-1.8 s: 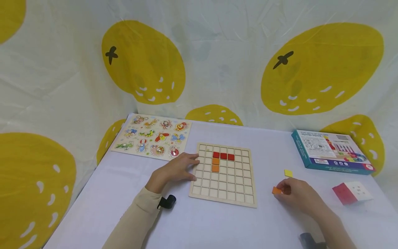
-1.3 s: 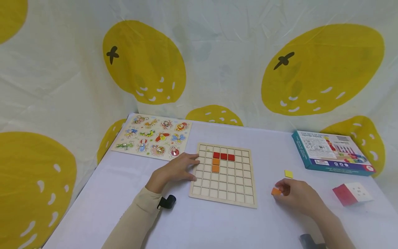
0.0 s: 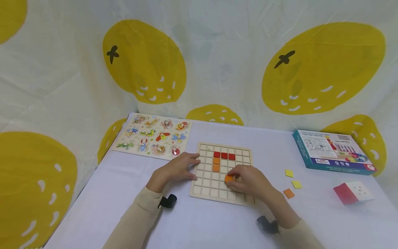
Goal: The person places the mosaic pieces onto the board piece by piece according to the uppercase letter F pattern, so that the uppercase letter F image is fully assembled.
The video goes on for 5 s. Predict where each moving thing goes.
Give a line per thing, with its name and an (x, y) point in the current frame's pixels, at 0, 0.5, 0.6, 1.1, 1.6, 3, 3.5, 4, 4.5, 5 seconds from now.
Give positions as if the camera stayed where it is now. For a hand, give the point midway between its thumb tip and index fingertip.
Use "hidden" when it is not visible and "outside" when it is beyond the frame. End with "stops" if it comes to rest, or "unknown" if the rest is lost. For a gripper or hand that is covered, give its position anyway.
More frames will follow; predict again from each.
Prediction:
orange square mosaic tile: (229, 178) (219, 177) (218, 177) stops
right hand: (233, 182) (221, 179) (221, 179) (220, 179) (219, 179) (227, 182) (269, 183) (289, 198) stops

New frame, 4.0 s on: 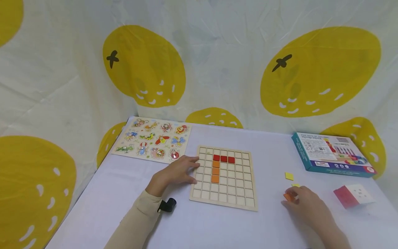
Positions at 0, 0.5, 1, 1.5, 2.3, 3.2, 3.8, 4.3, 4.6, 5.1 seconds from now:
orange square mosaic tile: (289, 197) (290, 197) (287, 198) (285, 196) (254, 187) (218, 188) (216, 187) stops
right hand: (289, 201) (293, 201) (291, 202) (289, 199) (256, 190) (221, 192) (220, 190) (220, 192) stops

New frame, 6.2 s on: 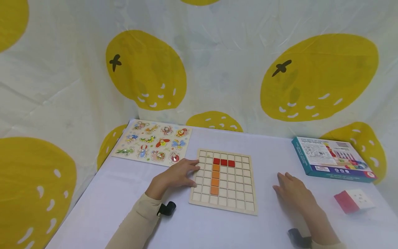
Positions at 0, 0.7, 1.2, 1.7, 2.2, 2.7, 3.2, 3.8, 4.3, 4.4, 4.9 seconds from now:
yellow square mosaic tile: hidden (283, 185) (282, 184) (268, 182) (237, 179) (228, 177) (227, 176) (223, 177) stops
right hand: (282, 182) (289, 188) (287, 188) (271, 185) (241, 182) (231, 180) (230, 179) stops

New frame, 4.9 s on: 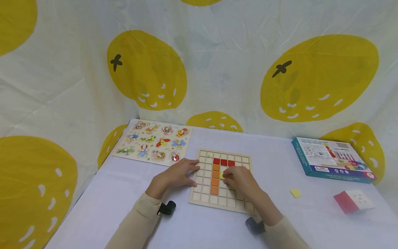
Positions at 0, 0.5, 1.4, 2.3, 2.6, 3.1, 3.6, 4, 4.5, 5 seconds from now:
yellow square mosaic tile: (295, 193) (295, 193) (295, 193) (294, 192) (292, 191) (287, 190) (276, 185) (256, 179) (238, 176) (233, 177)
right hand: (227, 181) (241, 179) (296, 192) (298, 197) (297, 197) (291, 196) (280, 189) (259, 182) (242, 179) (236, 180)

